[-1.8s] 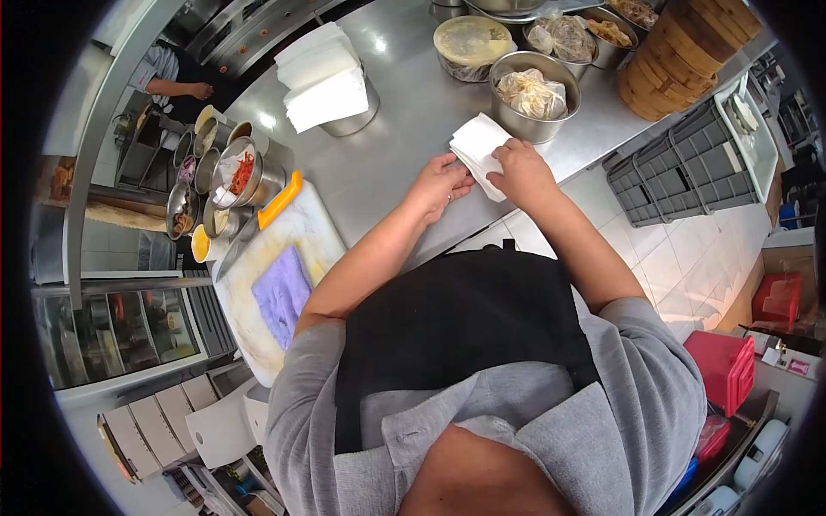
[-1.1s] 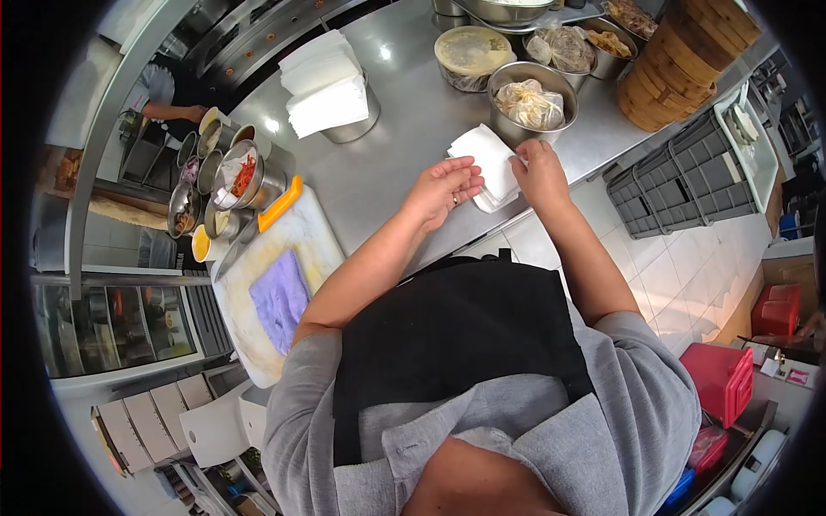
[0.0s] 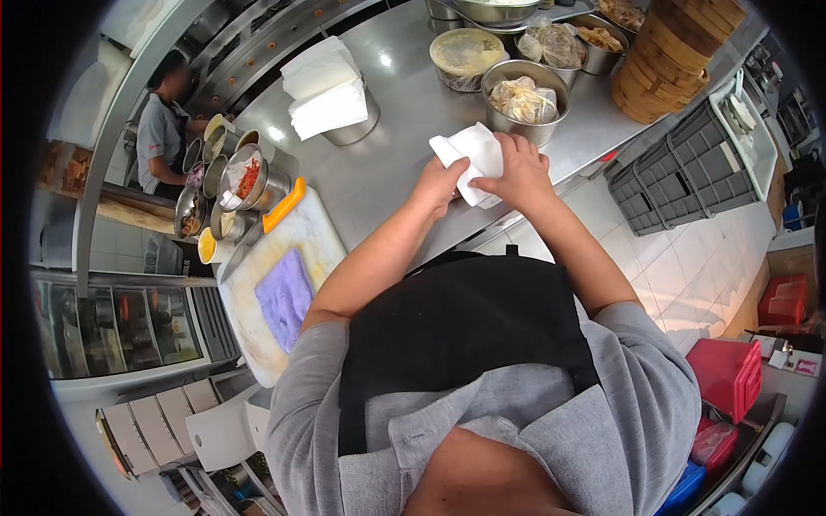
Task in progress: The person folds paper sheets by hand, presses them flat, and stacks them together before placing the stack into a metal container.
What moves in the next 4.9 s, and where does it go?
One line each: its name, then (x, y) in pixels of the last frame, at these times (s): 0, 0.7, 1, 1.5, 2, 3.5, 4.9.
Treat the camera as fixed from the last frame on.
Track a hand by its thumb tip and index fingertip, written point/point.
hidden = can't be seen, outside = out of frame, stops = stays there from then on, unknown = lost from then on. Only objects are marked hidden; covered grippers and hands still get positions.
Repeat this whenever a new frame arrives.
white paper sheet: (472, 160) (396, 202) (397, 210) (386, 201) stops
white paper sheet: hidden (485, 160) (485, 160) (485, 161) (478, 153) (463, 177) (398, 180)
left hand: (469, 158)/(468, 155) (381, 214)/(370, 203) (382, 224)/(344, 208) (464, 168)/(467, 159) (455, 151)/(466, 162) (451, 177)/(453, 163) (379, 184)/(369, 177)
right hand: (480, 185)/(501, 133) (425, 191)/(429, 164) (429, 184)/(424, 162) (515, 159)/(520, 154) (476, 193)/(481, 185) (495, 179)/(502, 150) (444, 162)/(448, 152)

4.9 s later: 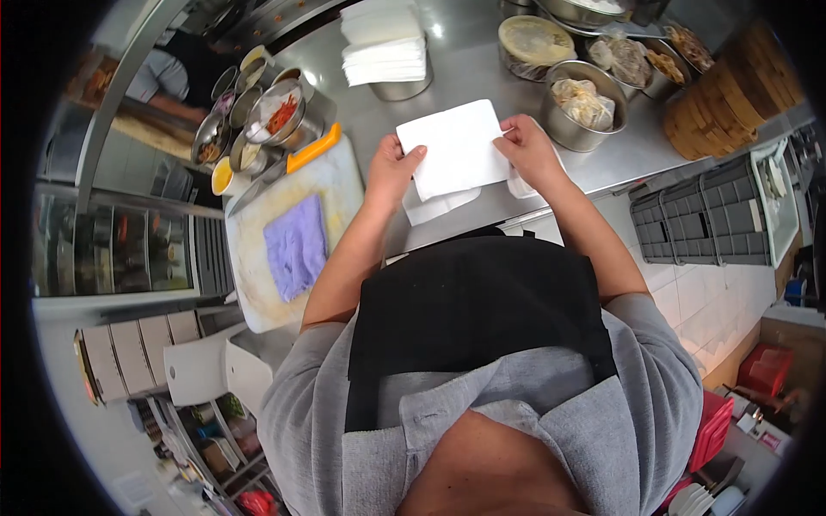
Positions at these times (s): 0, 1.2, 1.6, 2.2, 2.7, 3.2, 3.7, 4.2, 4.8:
left hand: (424, 148)/(414, 138) (418, 172)/(399, 142) (507, 174)/(512, 164) (536, 166)/(535, 161) (533, 145)/(533, 158) (529, 149)/(528, 156) (527, 142)/(527, 153) (527, 133)/(527, 149) (511, 153)/(521, 150)
right hand: (495, 142)/(501, 133) (512, 155)/(510, 140) (555, 161)/(563, 150) (560, 166)/(566, 162) (527, 179)/(531, 174) (554, 169)/(562, 161) (552, 164)/(557, 161) (528, 179)/(534, 177) (543, 162)/(553, 152)

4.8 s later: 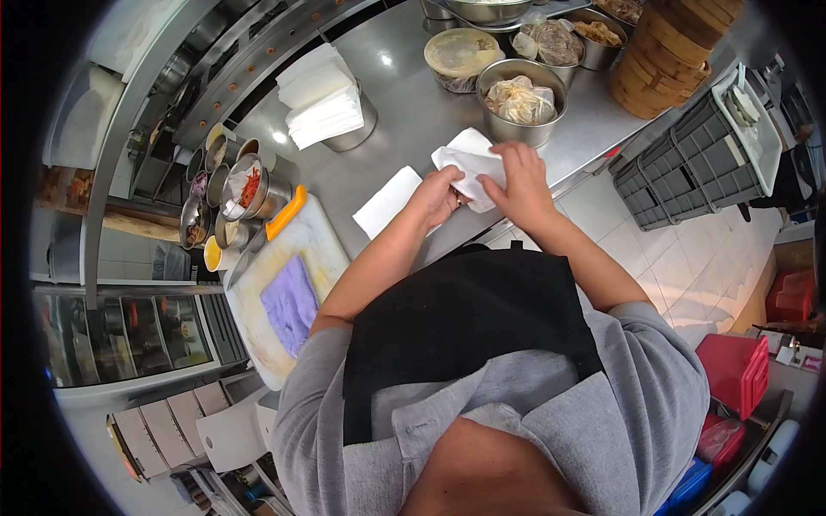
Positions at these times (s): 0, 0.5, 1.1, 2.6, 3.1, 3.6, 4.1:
white paper sheet: (470, 170) (453, 168) (407, 186) (387, 215) (379, 208) stops
left hand: (460, 173)/(471, 166) (441, 168)/(453, 169) (381, 193)/(378, 183) (365, 233)/(334, 212) (423, 218)/(402, 188) (425, 221)/(402, 190) (421, 221)/(393, 186)
right hand: (486, 174)/(494, 161) (453, 219)/(452, 211) (431, 167)/(438, 145) (408, 188)/(410, 171) (407, 193)/(408, 175) (387, 214)/(388, 183) (386, 214)/(391, 177)

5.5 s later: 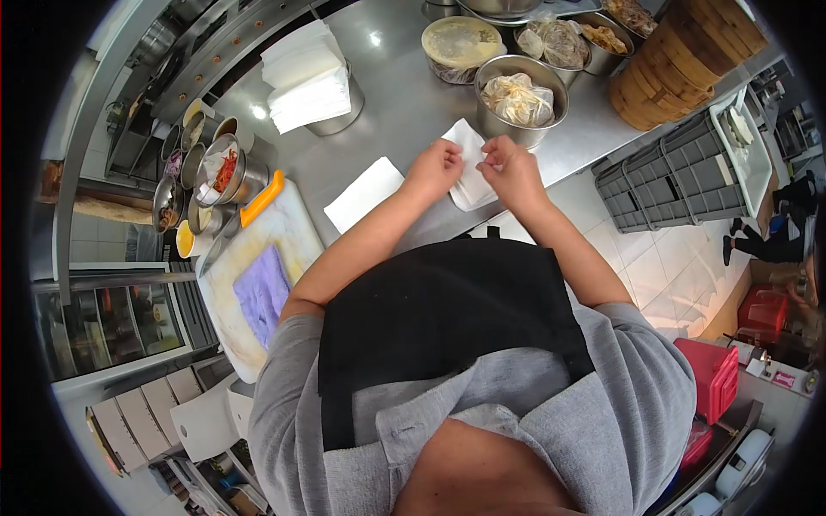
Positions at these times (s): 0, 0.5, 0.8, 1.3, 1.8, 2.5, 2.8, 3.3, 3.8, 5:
white paper sheet: (470, 163) (436, 173) (443, 167) (397, 168) (355, 217) (359, 212) (363, 204) stops
left hand: (464, 161)/(454, 152) (428, 159)/(435, 153) (426, 166)/(429, 153) (379, 169)/(375, 155) (344, 222)/(320, 209) (347, 220)/(319, 202) (358, 199)/(338, 174) (465, 197)/(471, 187) (454, 160)/(453, 164) (454, 174)/(458, 171)
right hand: (482, 167)/(487, 153) (474, 167)/(477, 152) (488, 163)/(495, 152) (446, 152)/(449, 150) (404, 188)/(404, 177) (406, 187)/(407, 178) (495, 166)/(504, 152) (497, 175)/(505, 167) (465, 194)/(469, 189) (494, 177)/(500, 167)

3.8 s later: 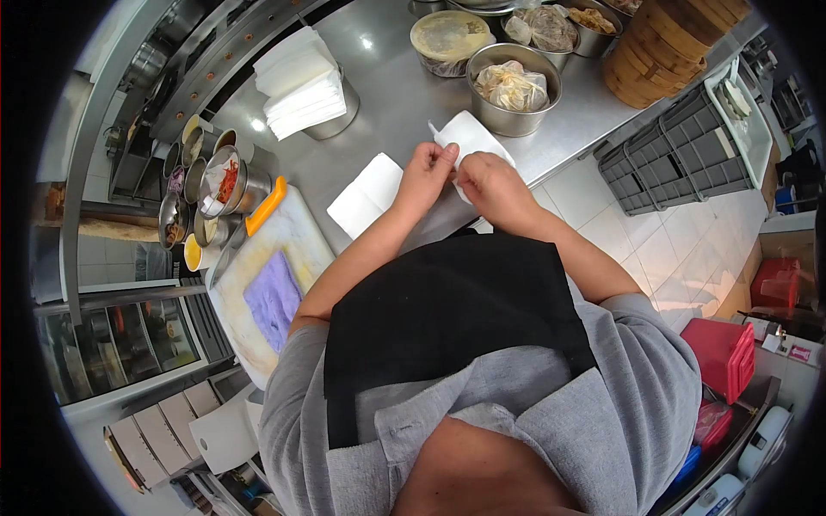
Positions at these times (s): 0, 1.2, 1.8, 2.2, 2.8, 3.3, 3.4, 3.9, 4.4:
white paper sheet: (470, 143) (458, 163) (458, 160) (451, 155) (398, 167) (372, 202) (374, 204) (374, 203) (368, 190)
left hand: (453, 152)/(452, 155) (453, 165)/(457, 162) (452, 165)/(456, 161) (452, 161)/(458, 163) (372, 172)/(367, 160) (354, 222)/(323, 211) (355, 223)/(321, 210) (353, 221)/(319, 208) (381, 215)/(355, 183)
right hand: (466, 183)/(469, 178) (494, 165)/(499, 155) (494, 164)/(498, 155) (447, 208)/(446, 200) (429, 156)/(436, 133) (395, 177)/(394, 152) (398, 181)/(397, 156) (399, 176)/(398, 157) (361, 198)/(355, 176)

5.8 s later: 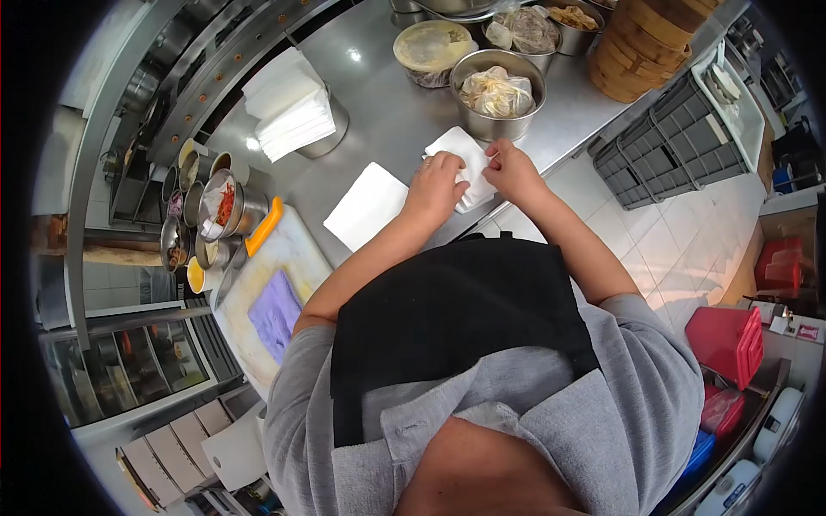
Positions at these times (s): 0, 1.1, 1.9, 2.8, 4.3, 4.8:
white paper sheet: (466, 163) (443, 173) (447, 171) (366, 209) (369, 215) (369, 215)
left hand: (465, 183)/(459, 165) (429, 181)/(431, 170) (425, 198)/(424, 172) (350, 231)/(328, 222) (395, 227)/(360, 199) (397, 232)/(362, 200)
right hand: (489, 171)/(491, 156) (488, 174)/(490, 165) (490, 177)/(497, 160) (388, 180)/(386, 160) (354, 170)/(357, 155) (357, 179)/(358, 165)

